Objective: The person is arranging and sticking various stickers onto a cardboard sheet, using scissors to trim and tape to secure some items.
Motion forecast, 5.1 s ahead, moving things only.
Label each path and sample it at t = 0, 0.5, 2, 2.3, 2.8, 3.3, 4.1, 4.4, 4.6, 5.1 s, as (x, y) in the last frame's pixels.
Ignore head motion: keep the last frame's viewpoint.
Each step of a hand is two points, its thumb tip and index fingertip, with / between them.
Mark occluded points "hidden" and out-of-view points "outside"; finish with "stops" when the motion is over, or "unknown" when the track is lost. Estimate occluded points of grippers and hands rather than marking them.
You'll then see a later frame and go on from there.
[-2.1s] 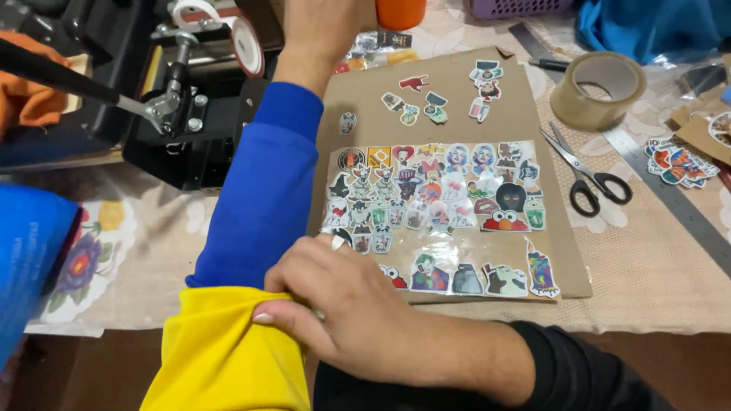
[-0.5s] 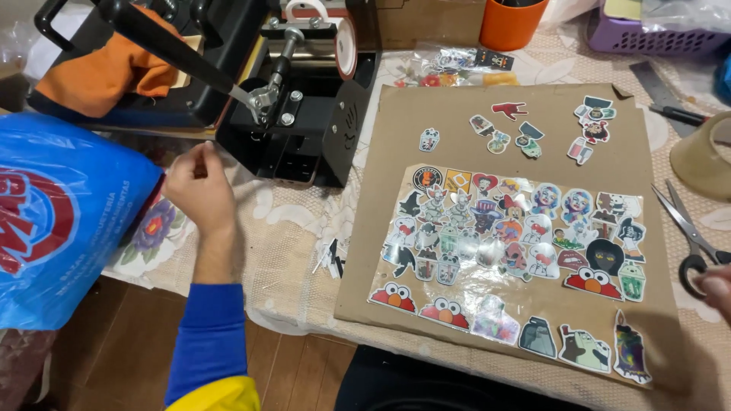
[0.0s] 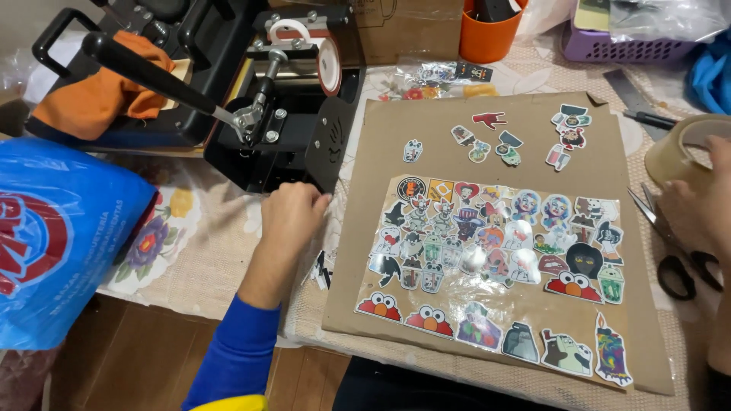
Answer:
roll of clear packing tape: (691, 154) outside (664, 160) (665, 161) (645, 171) (649, 170) (619, 182) (644, 166) (608, 208) (536, 245)
left hand: (327, 195)/(312, 211) (541, 228)/(550, 224) (585, 205)/(589, 202) (585, 200)/(588, 201) (589, 211)/(588, 209) (580, 197)/(594, 188) (575, 189)/(581, 191) (610, 195)/(608, 199) (591, 159)/(601, 161) (544, 168)/(553, 184)
right hand: (672, 181)/(681, 148) (680, 157)/(708, 132) (617, 223)/(620, 206) (616, 217)/(614, 202) (589, 228)/(607, 210) (581, 226)/(611, 203) (572, 238)/(604, 203) (592, 215)/(635, 166) (569, 221)/(588, 169) (522, 272)/(562, 206)

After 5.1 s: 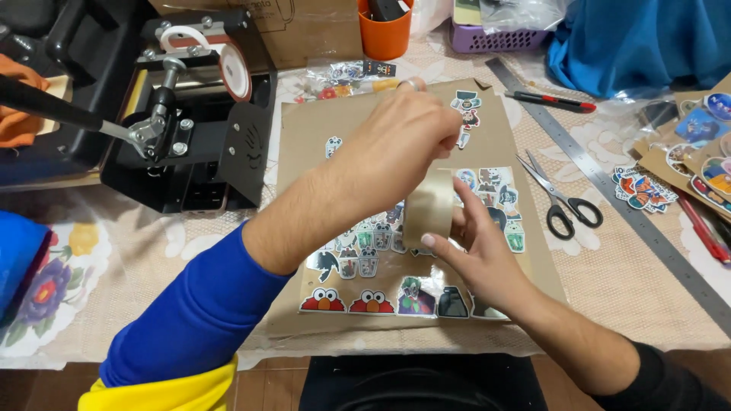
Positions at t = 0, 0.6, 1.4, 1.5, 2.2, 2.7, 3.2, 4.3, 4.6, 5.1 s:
roll of clear packing tape: (429, 210) (415, 217) (409, 221) (410, 221) (412, 215) (413, 215) (405, 211) (405, 211) (405, 211) (414, 219)
black-handled scissors: (556, 198) (550, 196) (499, 203) (505, 200) (491, 193) (493, 193) (494, 192) (496, 184) (488, 184) (480, 190)
strip of clear tape: hidden hidden hidden hidden hidden hidden (382, 152) (215, 176) stops
left hand: (426, 143)/(435, 156) (429, 165)/(435, 159) (400, 150)/(421, 168) (402, 152)/(421, 169) (410, 149)/(426, 167) (410, 149)/(425, 166) (389, 151)/(386, 147) (234, 176)/(203, 162) (351, 199)/(331, 154) (424, 190)/(423, 183)
right hand: (429, 239)/(454, 177) (565, 224)/(567, 194) (508, 247)/(508, 218) (511, 242)/(512, 212) (492, 230)/(496, 209) (497, 221)/(500, 207) (506, 217)/(506, 198) (505, 204)/(507, 184) (503, 200)/(508, 186) (515, 200)/(519, 194)

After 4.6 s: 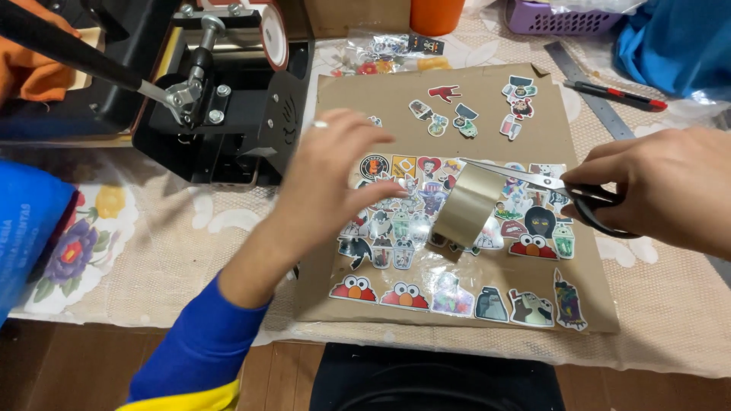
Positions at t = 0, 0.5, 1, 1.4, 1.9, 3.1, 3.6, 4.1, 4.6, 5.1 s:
black-handled scissors: (560, 187) (553, 193) (533, 221) (506, 212) (500, 202) (571, 202) (572, 200) (570, 193) (565, 188) (569, 184)
strip of clear tape: hidden hidden hidden hidden hidden hidden hidden (441, 169) (265, 186) (263, 172)
left hand: (406, 192)/(390, 141) (482, 187)/(482, 180) (491, 174)/(484, 173) (499, 157)/(490, 159) (504, 152)/(491, 156) (490, 163)/(478, 163) (491, 158)/(480, 160) (458, 173)/(448, 175) (286, 184)/(274, 188) (280, 167)/(263, 171)
right hand: (568, 205)/(573, 189) (589, 208)/(592, 202) (471, 253)/(515, 233) (457, 226)/(475, 223) (458, 211)/(471, 214) (556, 247)/(556, 201) (562, 246)/(559, 205) (563, 240)/(563, 195) stops

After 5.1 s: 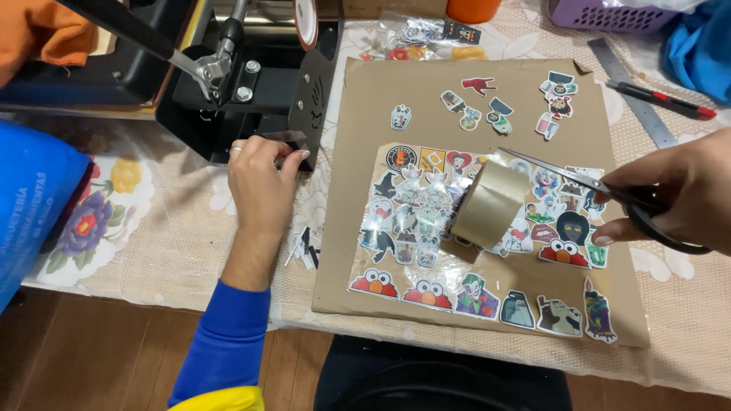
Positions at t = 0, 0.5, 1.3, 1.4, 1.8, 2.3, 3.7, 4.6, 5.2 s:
roll of clear packing tape: (490, 205) (490, 205) (488, 213) (488, 212) (488, 214) (489, 213) (492, 212) (492, 210) (529, 187)
black-handled scissors: (611, 192) (609, 196) (593, 194) (596, 189) (615, 222) (590, 210) (590, 206) (593, 227) (566, 208)
strip of clear tape: hidden hidden hidden hidden hidden hidden (536, 156) (569, 85) (651, 15)
left hand: (305, 152)/(287, 155) (320, 175)/(268, 166) (515, 174)/(515, 170) (514, 176)/(513, 169) (522, 173)/(513, 170) (521, 171)/(511, 167) (534, 155)/(533, 147) (515, 175)/(552, 90) (540, 139)/(613, 40)
right hand: (596, 245)/(599, 199) (597, 242)/(606, 194) (608, 212)/(636, 210) (624, 198)/(644, 202) (603, 273)/(619, 232) (581, 256)/(589, 219) (580, 248)/(584, 209) (532, 263)/(575, 237) (507, 222)/(544, 204)

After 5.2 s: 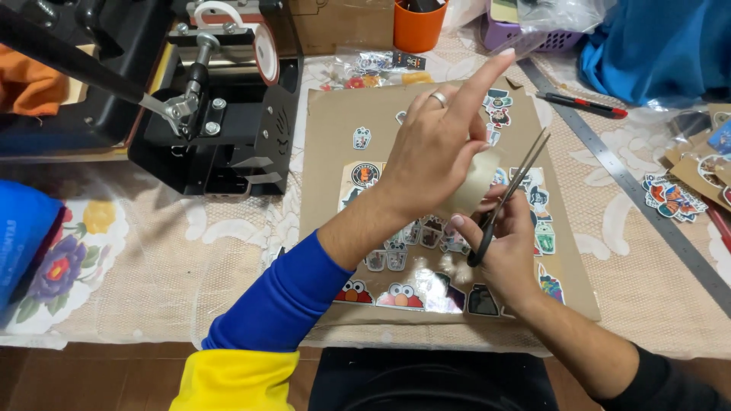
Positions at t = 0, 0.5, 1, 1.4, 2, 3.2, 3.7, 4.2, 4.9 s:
roll of clear packing tape: (473, 188) (461, 218) (449, 219) (449, 219) (449, 219) (449, 213) stops
black-handled scissors: (503, 202) (512, 201) (538, 213) (562, 216) (560, 198) (558, 196) (550, 185) stops
strip of clear tape: (528, 41) (564, 21) (520, 43) (539, 46) (538, 45) (531, 36) (238, 39) (233, 45) (243, 49)
left hand: (470, 145)/(501, 62) (497, 139)/(527, 48) (468, 170)/(496, 61) (470, 160)/(515, 62) (471, 157)/(515, 57) (471, 143)/(505, 43) (265, 144)/(233, 45) (257, 144)/(228, 54) (261, 134)/(232, 59)
right hand: (456, 220)/(485, 201) (473, 207)/(500, 184) (506, 245)/(515, 212) (556, 273)/(562, 234) (553, 251)/(554, 210) (552, 236)/(548, 197) stops

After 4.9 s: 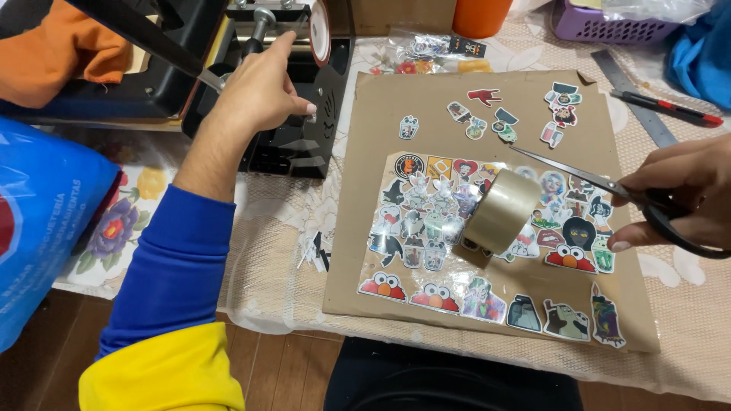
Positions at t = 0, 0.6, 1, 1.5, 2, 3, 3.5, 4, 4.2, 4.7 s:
black-handled scissors: (628, 195) (618, 196) (604, 198) (701, 194) (658, 210) (668, 216) stops
strip of clear tape: (302, 21) (478, 28) (576, 55) (574, 45) (573, 44) (574, 43) (578, 42) (588, 34) (603, 28) (596, 22)
strip of clear tape: hidden hidden (593, 109) (592, 95) (599, 93) (596, 95) (598, 100) (604, 90) (615, 83) (605, 70)
left hand: (311, 111)/(289, 31) (456, 174)/(454, 51) (534, 184)/(555, 73) (532, 177)/(555, 65) (539, 178)/(556, 66) (541, 179)/(553, 69) (540, 181)/(557, 70) (543, 175)/(563, 65) (547, 165)/(575, 55) (548, 162)/(570, 48)
right hand: (616, 249)/(614, 204) (606, 242)/(615, 196) (597, 231)/(617, 204) (651, 231)/(699, 198) (653, 217)/(659, 203) (562, 182)/(581, 191) (561, 179)/(572, 181) (609, 198)/(611, 194) (525, 225)/(516, 214) (491, 240)/(489, 222)

